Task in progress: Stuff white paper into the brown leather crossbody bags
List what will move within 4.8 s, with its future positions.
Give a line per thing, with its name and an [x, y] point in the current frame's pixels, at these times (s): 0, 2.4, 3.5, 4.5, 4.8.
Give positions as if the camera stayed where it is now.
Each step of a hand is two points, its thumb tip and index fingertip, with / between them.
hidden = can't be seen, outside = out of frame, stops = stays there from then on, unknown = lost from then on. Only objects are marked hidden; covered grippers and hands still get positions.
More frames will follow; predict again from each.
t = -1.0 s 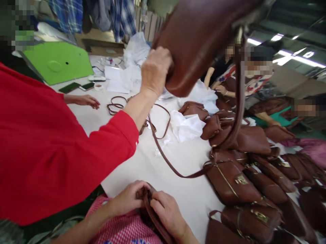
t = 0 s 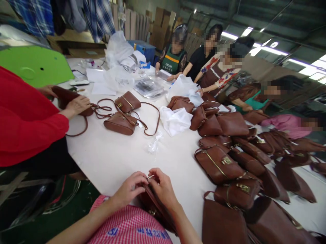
brown leather crossbody bag: [155, 205] hidden hidden [163, 205] [164, 206]

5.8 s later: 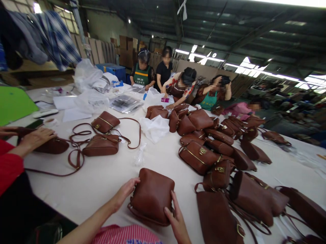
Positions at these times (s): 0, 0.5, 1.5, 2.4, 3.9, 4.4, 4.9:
brown leather crossbody bag: [152, 196] [150, 198] [148, 205] [157, 220] [156, 209] [160, 220] [157, 219]
left hand: [134, 181]/[141, 182] [122, 211]/[127, 202] [137, 208]/[134, 202] [146, 203]/[150, 200] [142, 200]/[148, 200] [145, 200]/[148, 199] [141, 208]/[146, 196]
right hand: [168, 207]/[172, 192] [170, 213]/[171, 201] [154, 206]/[142, 194] [151, 196]/[149, 200] [158, 205]/[156, 213] [151, 200]/[155, 203] [146, 203]/[149, 199]

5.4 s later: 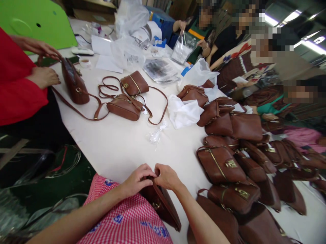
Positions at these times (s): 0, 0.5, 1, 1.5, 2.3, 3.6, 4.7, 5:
brown leather crossbody bag: [160, 202] [160, 203] [158, 202] [162, 212] [169, 215] [165, 218] [165, 208] [167, 209]
left hand: [152, 183]/[156, 177] [148, 184]/[148, 181] [150, 198]/[151, 188] [152, 202]/[154, 191] [155, 201]/[158, 193] [156, 205]/[161, 200] [168, 193]/[170, 193] [168, 194]/[171, 197]
right hand: [154, 180]/[155, 177] [152, 184]/[153, 183] [157, 194]/[154, 192] [158, 204]/[153, 196] [161, 200]/[159, 196] [166, 212]/[165, 219] [166, 215]/[172, 193] [169, 208]/[172, 189]

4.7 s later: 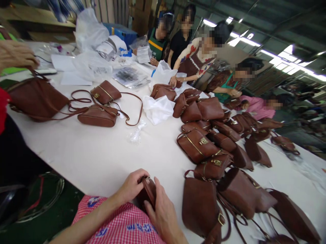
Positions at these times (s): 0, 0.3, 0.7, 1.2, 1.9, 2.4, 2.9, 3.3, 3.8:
brown leather crossbody bag: [147, 195] [150, 196] [148, 195] [147, 194] [137, 188] [140, 192] [140, 192] [140, 193] [147, 195]
left hand: [147, 181]/[150, 180] [147, 182]/[151, 183] [145, 183]/[153, 177] [148, 198]/[154, 180] [149, 191]/[153, 194] [152, 194]/[157, 196] [152, 191]/[155, 192] [153, 195]/[157, 195] [152, 194]/[153, 191]
right hand: [150, 203]/[152, 180] [153, 195]/[153, 178] [151, 191]/[151, 180] [152, 191]/[148, 183] [158, 190]/[162, 198] [161, 196]/[162, 194] [161, 192]/[160, 193] [162, 192]/[159, 193] [166, 187]/[160, 182]

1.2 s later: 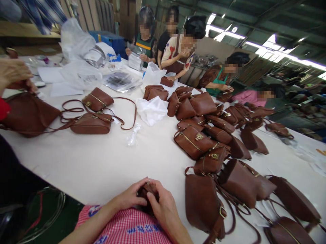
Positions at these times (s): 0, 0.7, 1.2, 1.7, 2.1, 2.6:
brown leather crossbody bag: [146, 198] [135, 194] [138, 198] [138, 197] [138, 199] [145, 199]
left hand: [148, 202]/[153, 183] [148, 195]/[152, 197] [151, 198]/[156, 199] [151, 195]/[153, 195] [152, 199]/[156, 198] [151, 198]/[152, 194]
right hand: [151, 194]/[146, 187] [156, 193]/[160, 201] [160, 198]/[160, 197] [158, 195]/[157, 196] [159, 194]/[156, 196] [164, 189]/[157, 184]

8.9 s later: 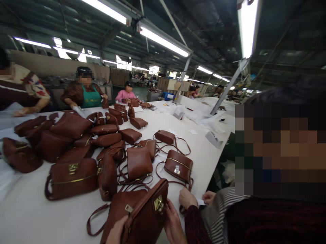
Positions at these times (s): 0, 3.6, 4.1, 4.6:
brown leather crossbody bag: [146, 217] outside outside outside
right hand: [166, 207]/[162, 199] outside outside outside

